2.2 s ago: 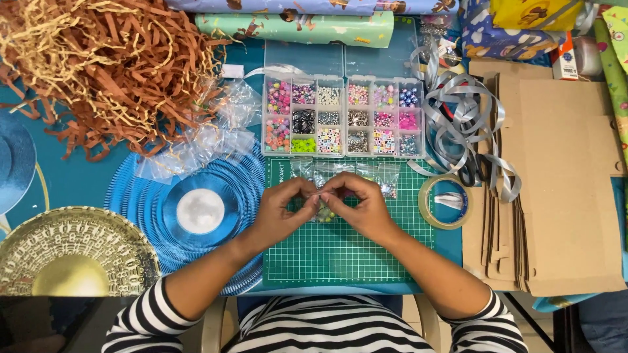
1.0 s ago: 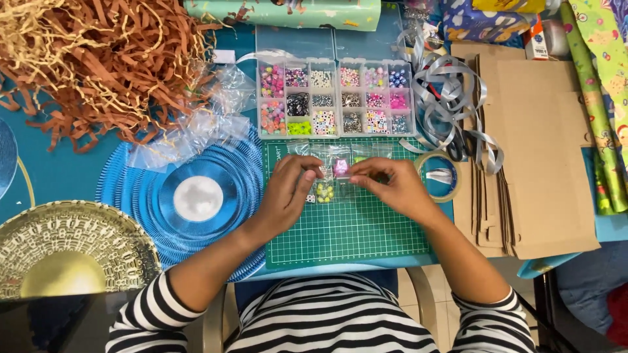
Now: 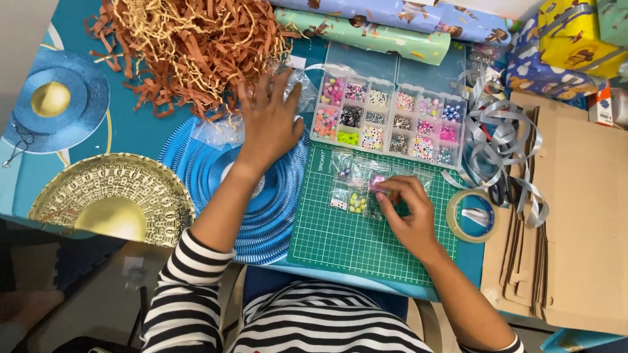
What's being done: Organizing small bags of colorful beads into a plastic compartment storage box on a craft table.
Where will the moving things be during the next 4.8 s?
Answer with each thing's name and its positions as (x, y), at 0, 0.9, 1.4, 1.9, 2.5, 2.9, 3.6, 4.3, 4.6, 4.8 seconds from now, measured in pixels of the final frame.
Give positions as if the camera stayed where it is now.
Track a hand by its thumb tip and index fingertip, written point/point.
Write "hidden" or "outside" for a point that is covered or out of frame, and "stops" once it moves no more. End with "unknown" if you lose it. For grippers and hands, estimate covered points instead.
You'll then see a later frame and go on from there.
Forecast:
small clear zip bag: hidden (378, 182) (382, 180) (381, 184) (377, 185) (381, 189) (378, 197) (380, 187) stops
left hand: (296, 117)/(296, 88) (378, 180)/(389, 173) (374, 201)/(382, 162) (318, 214)/(322, 195) (181, 4)/outside (384, 222)/(397, 167) (382, 212)/(387, 186) (388, 210)/(392, 195) (381, 206)/(390, 193) (379, 199)/(390, 189)
right hand: (380, 193)/(376, 184) (382, 188)/(383, 173) (389, 181)/(387, 179) (389, 186)/(389, 180) (386, 189)/(386, 183) (383, 193)/(381, 180) (380, 205)/(380, 204) (374, 195)/(377, 208) (378, 192)/(376, 204) (387, 190)/(375, 202)

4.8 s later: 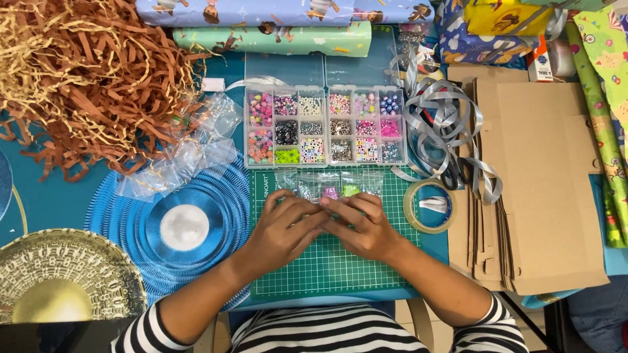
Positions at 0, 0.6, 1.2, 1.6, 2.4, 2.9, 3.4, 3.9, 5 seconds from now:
small clear zip bag: (324, 211) (310, 206) (306, 204) (308, 202) (307, 198) (309, 202) (307, 200) (299, 207) (325, 205)
left hand: (324, 226)/(331, 216) (315, 214)/(313, 194) (313, 216)/(312, 196) (316, 212)/(310, 191) (314, 211)/(305, 188) (317, 215)/(310, 190) (314, 211)/(305, 188) (311, 214)/(300, 193) (318, 217)/(315, 203)
right hand: (331, 214)/(323, 227) (351, 150)/(354, 148) (352, 151)/(351, 150) (341, 170)/(338, 168) (350, 152)/(350, 151) (344, 153)/(346, 153) (336, 169)/(335, 168) (303, 202)/(304, 199) (337, 199)/(333, 195)

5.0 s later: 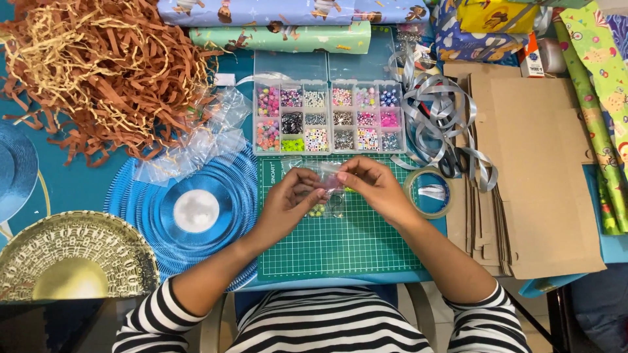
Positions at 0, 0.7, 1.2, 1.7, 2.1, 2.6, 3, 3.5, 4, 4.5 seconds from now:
small clear zip bag: (329, 181) (323, 187) (328, 194) (328, 199) (326, 202) (325, 206) (326, 200) (360, 184) (353, 202) (353, 205)
left hand: (321, 193)/(319, 180) (317, 191)/(314, 182) (324, 199)/(321, 186) (316, 191)/(318, 191) (319, 197)/(319, 199) (323, 200)/(322, 201) (317, 193)/(322, 194) (306, 184)/(313, 184) (296, 178)/(305, 180) (301, 185)/(311, 170)
right hand: (339, 176)/(336, 173) (331, 200)/(330, 196) (341, 186)/(340, 183) (337, 189)/(338, 187) (332, 195)/(331, 195) (327, 200)/(327, 199) (332, 192)/(330, 189) (366, 181)/(365, 167) (356, 195)/(354, 181) (361, 184)/(356, 174)

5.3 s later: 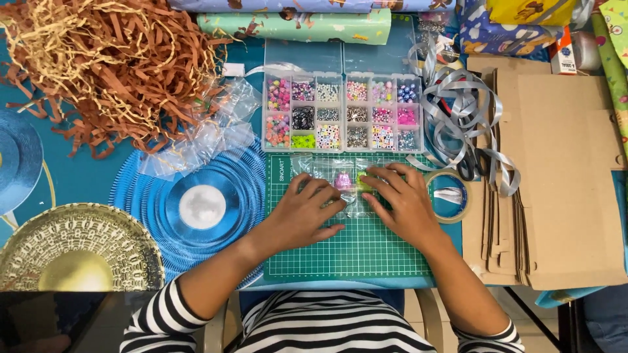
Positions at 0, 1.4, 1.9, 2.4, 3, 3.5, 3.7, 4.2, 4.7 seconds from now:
small clear zip bag: hidden hidden hidden (238, 133) (343, 179) (336, 182) (335, 184) (337, 190) (339, 192)
left hand: (343, 224)/(343, 206) (336, 209)/(338, 180) (225, 133)/(217, 117) (232, 126)/(234, 120) (335, 190)/(332, 173) (331, 182)/(332, 180) (331, 185)/(330, 182) (342, 196)/(340, 181) (340, 203)/(343, 181)
right hand: (364, 194)/(361, 180) (371, 187)/(365, 173) (369, 191)/(362, 185) (369, 190)/(362, 186) (356, 174)/(354, 171) (341, 185)/(338, 183) (339, 190)/(337, 187) (334, 193)/(338, 197) (343, 192)/(342, 193)

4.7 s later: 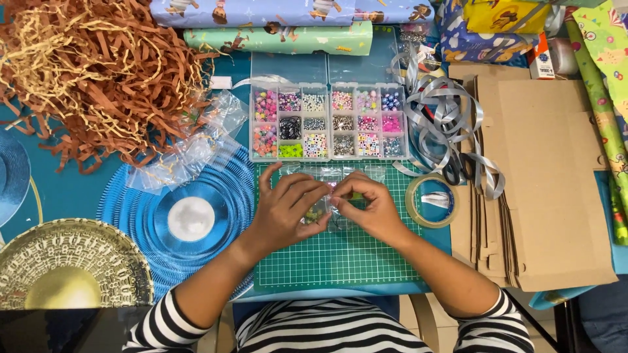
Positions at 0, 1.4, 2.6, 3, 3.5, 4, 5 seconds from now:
left hand: (330, 211)/(331, 189) (330, 207)/(332, 183) (334, 210)/(333, 185) (333, 210)/(335, 185) (331, 207)/(333, 186) (332, 217)/(319, 205) (320, 201)/(319, 206)

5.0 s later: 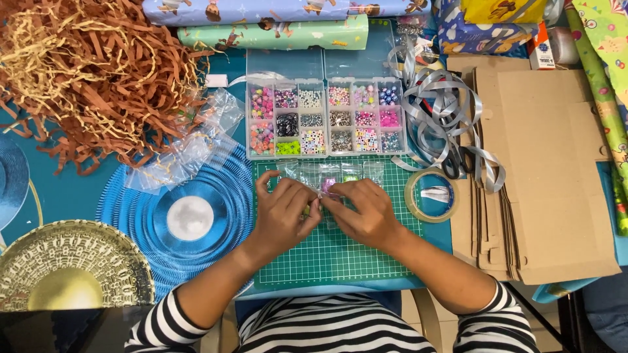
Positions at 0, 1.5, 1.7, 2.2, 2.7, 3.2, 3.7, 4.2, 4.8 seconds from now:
small clear zip bag: (320, 198) (310, 184) (312, 188) (307, 185) (310, 187) (323, 195) (323, 191) (322, 201) (322, 206)
left hand: (316, 198)/(315, 203) (317, 191)/(313, 172) (320, 196)/(317, 178) (318, 192)/(310, 167) (319, 195)/(310, 173) (328, 210)/(322, 181) (325, 203)/(324, 193) (309, 193)/(315, 201) (315, 200)/(318, 197)
right hand: (330, 198)/(322, 200) (342, 122)/(343, 120) (336, 126)/(342, 121) (338, 149)/(335, 151) (324, 179)/(317, 175) (331, 197)/(331, 184) (332, 187)/(332, 186) (326, 194)/(325, 191) (327, 199)/(325, 195)

